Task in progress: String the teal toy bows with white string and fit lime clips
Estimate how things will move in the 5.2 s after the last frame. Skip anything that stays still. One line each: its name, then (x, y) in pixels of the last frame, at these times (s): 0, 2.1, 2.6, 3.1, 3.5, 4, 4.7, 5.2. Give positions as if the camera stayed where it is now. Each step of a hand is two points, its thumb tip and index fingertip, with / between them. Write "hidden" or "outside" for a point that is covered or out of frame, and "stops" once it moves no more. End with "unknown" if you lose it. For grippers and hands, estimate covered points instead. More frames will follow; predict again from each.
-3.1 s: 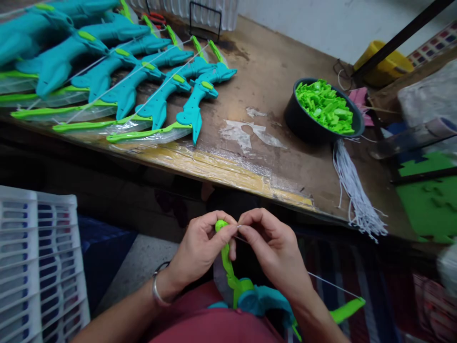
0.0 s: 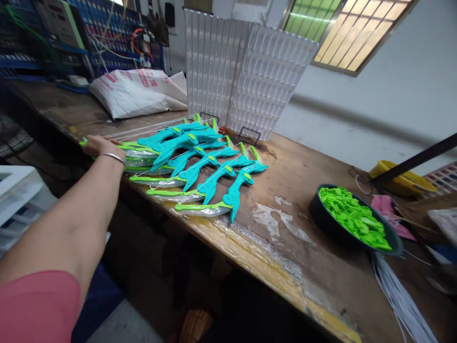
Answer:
teal toy bow with lime limbs: hidden hidden hidden (290, 249) (294, 278) (348, 249) (299, 277) (299, 280)
white bow string: (146, 126) hidden hidden hidden hidden hidden (190, 139) (190, 139)
lime plastic clip: hidden hidden hidden hidden (385, 330) outside (319, 328) (304, 305)

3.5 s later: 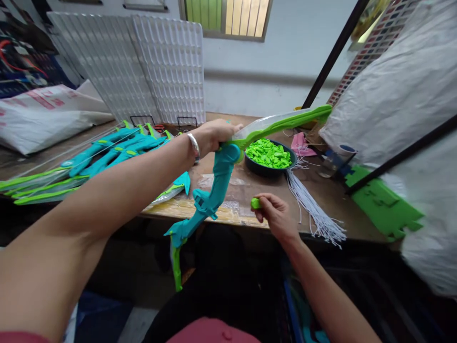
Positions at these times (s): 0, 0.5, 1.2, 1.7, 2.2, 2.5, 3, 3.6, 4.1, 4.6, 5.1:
teal toy bow with lime limbs: (208, 203) (222, 170) (225, 205) (222, 206) (215, 183) (222, 243) (214, 264) (215, 263) (221, 261) (219, 264) (222, 260)
lime plastic clip: (256, 203) (244, 202) (230, 222) (228, 217) (237, 227) (225, 259) (216, 272) (214, 267) (217, 265) (217, 272) (219, 265)
left hand: (244, 132)/(248, 136) (262, 20)/(266, 46) (233, 161)/(228, 170) (227, 212)/(225, 210) (216, 191)/(220, 185) (218, 250)/(221, 248) (209, 271)/(206, 266) (214, 283)/(211, 267) (216, 274)/(217, 268) (217, 283)/(213, 270) (219, 274)/(216, 269)
right hand: (259, 196)/(254, 199) (252, 195)/(243, 198) (234, 216)/(232, 219) (231, 216)/(228, 216) (243, 232)/(241, 224) (237, 261)/(224, 255) (221, 266)/(218, 269) (217, 265)/(217, 253) (218, 266)/(218, 254) (219, 269)/(218, 251) (219, 264)/(218, 251)

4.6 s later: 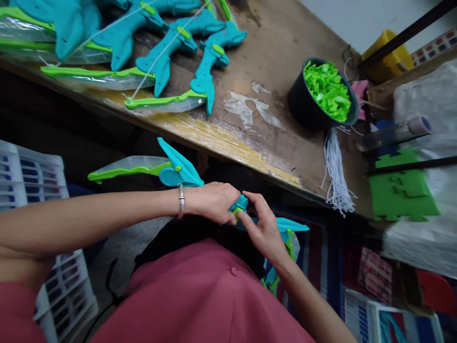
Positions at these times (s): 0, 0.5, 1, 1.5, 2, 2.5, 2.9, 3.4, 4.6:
teal toy bow with lime limbs: (240, 206) (242, 202) (238, 204) (242, 207) (239, 207) (242, 210) (246, 214) (243, 227) (250, 229)
lime plastic clip: (237, 212) (239, 206) (237, 208) (239, 213) (236, 213) (237, 214) (243, 219) (247, 224) (248, 231)
left hand: (235, 221)/(230, 208) (238, 214)/(232, 207) (234, 218)/(230, 203) (239, 220)/(233, 205) (235, 223)/(230, 203) (238, 225)/(227, 214) (241, 218)/(239, 200) (249, 240)/(243, 214) (249, 232)/(245, 217)
right hand: (240, 210)/(241, 193) (240, 205)/(239, 193) (238, 203)/(241, 190) (241, 209)/(240, 196) (238, 212)/(241, 200) (238, 217)/(242, 209) (244, 218)/(246, 209) (251, 218)/(246, 215) (251, 230)/(255, 226)

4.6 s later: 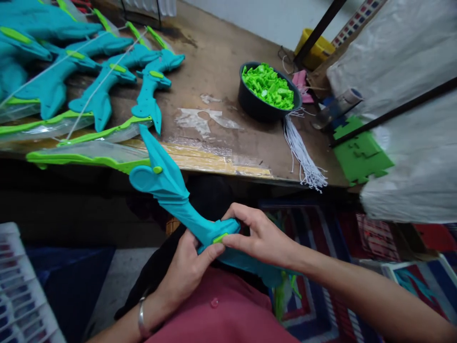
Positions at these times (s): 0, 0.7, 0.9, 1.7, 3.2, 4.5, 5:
teal toy bow with lime limbs: (223, 236) (220, 229) (214, 231) (212, 227) (206, 218) (209, 216) (208, 231)
lime plastic clip: (221, 239) (217, 234) (212, 237) hidden hidden hidden hidden
lime plastic clip: hidden hidden hidden hidden (210, 224) (206, 222) (208, 236)
left hand: (223, 240)/(219, 225) (208, 221)/(214, 217) (204, 210)/(212, 218) (206, 218)/(208, 220) (203, 216)/(196, 212) (214, 225)/(206, 230) (202, 222)/(207, 206)
right hand: (221, 238)/(226, 232) (295, 163)/(294, 164) (291, 158)/(289, 158) (268, 96)/(270, 97) (214, 231)/(209, 221) (207, 220)/(207, 207) (214, 223)/(212, 208)

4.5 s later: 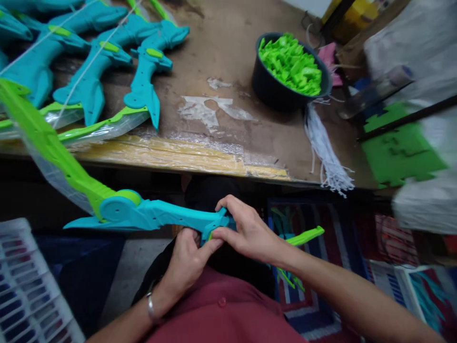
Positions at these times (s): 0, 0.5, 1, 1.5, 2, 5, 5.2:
teal toy bow with lime limbs: (216, 226) (216, 245) (218, 245) (215, 258) (226, 268) (162, 230) (206, 229)
lime plastic clip: (214, 234) (216, 252) (221, 250) (214, 267) (226, 277) hidden (206, 240)
white bow string: hidden hidden hidden (259, 176) (229, 194) (271, 160) (293, 184)
left hand: (222, 236)/(213, 239) (208, 235)/(215, 213) (215, 238)/(223, 220) (215, 233)/(221, 240) (225, 258)/(239, 238) unknown
right hand: (214, 230)/(215, 217) (223, 239)/(221, 219) (314, 166)/(318, 173) (248, 239)/(251, 249) (239, 179)/(231, 184) (275, 160)/(270, 162) (300, 185)/(297, 188)

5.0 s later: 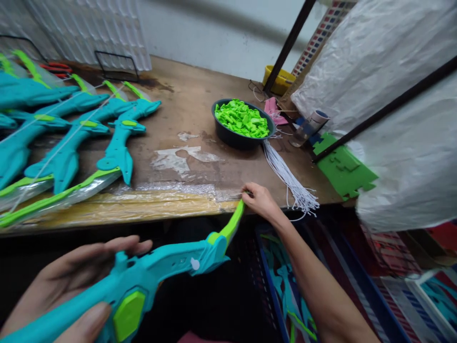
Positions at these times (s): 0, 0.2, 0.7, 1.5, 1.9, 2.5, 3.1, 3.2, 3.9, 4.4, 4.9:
teal toy bow with lime limbs: (131, 295) (187, 281) (195, 320) outside outside outside outside outside outside outside outside
lime plastic clip: hidden (188, 298) (195, 334) hidden hidden hidden hidden hidden hidden hidden hidden
white bow string: (243, 193) (266, 213) (235, 226) (64, 297) (68, 291) (41, 309) (64, 273) (30, 314) (112, 293) (106, 278) (110, 270)
right hand: (245, 193)/(243, 195) (272, 213)/(271, 216) unknown

